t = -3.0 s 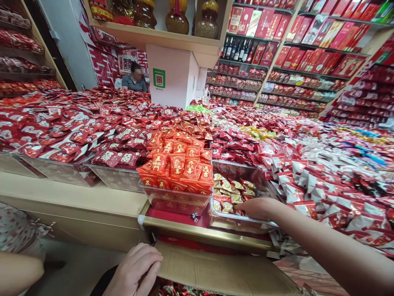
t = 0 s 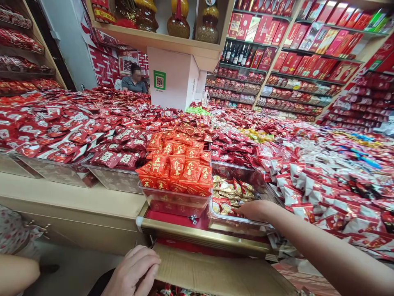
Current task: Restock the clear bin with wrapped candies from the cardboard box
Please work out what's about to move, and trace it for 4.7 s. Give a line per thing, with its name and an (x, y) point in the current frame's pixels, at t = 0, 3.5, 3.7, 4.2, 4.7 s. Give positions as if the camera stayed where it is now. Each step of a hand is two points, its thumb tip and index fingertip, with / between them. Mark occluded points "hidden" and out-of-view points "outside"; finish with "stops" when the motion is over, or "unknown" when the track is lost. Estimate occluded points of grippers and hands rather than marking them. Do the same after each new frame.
red and gold wrapped candy: hidden (211, 256) (197, 251) (199, 261) (198, 252)
left hand: (157, 271)/(162, 269) (209, 255)/(210, 245) (195, 246)/(197, 243) (194, 258)/(199, 258) (193, 254)/(198, 240)

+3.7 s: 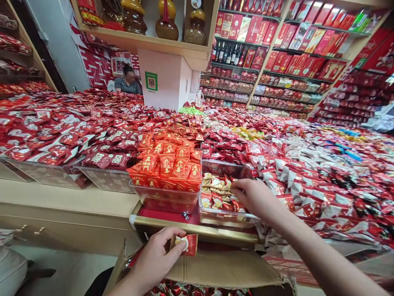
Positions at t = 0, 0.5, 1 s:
red and gold wrapped candy: (187, 244) (188, 253) (189, 245)
left hand: (185, 240)/(188, 237) (184, 251)/(189, 251) (183, 247)/(188, 234)
right hand: (237, 192)/(233, 197) (230, 208)/(228, 201) (228, 192)/(229, 194)

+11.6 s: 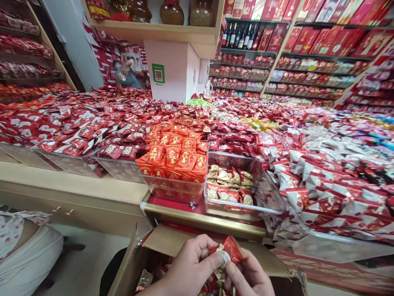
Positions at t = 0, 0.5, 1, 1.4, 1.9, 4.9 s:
red and gold wrapped candy: (227, 252) (235, 160) (222, 168) (222, 171) (222, 171) hidden
left hand: (227, 256)/(224, 259) (185, 236)/(192, 230) (184, 240)/(188, 243) (183, 240)/(187, 243) (184, 239)/(188, 241) (235, 269)/(228, 223)
right hand: (231, 261)/(230, 254) (236, 152)/(243, 148) (222, 167)/(226, 166) (224, 167)/(224, 170) (219, 176)/(221, 168) unknown

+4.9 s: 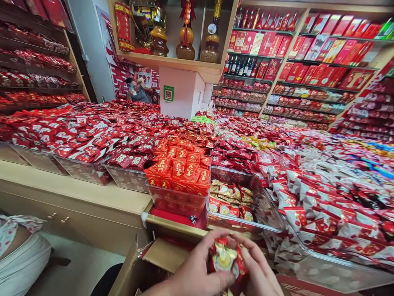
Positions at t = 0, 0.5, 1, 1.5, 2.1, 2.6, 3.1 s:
red and gold wrapped candy: (225, 257) (226, 251) (232, 240) (242, 194) (234, 194) hidden hidden
red and gold wrapped candy: hidden hidden (214, 253) (187, 237) (189, 244) (190, 243) (205, 244)
left hand: (237, 286)/(230, 238) (227, 256)/(223, 253) (221, 259)/(232, 261) (191, 249)/(197, 249) (192, 256)/(199, 259) (190, 255)/(200, 255) (212, 261)/(209, 226)

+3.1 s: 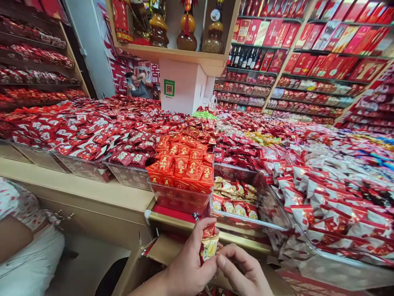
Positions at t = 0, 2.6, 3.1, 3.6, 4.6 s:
red and gold wrapped candy: (209, 242) (228, 179) (226, 186) (224, 187) (226, 190)
right hand: (218, 259)/(218, 269) (231, 180)/(228, 180) (231, 190)/(226, 183) (223, 193)/(225, 181) (226, 197)/(228, 185)

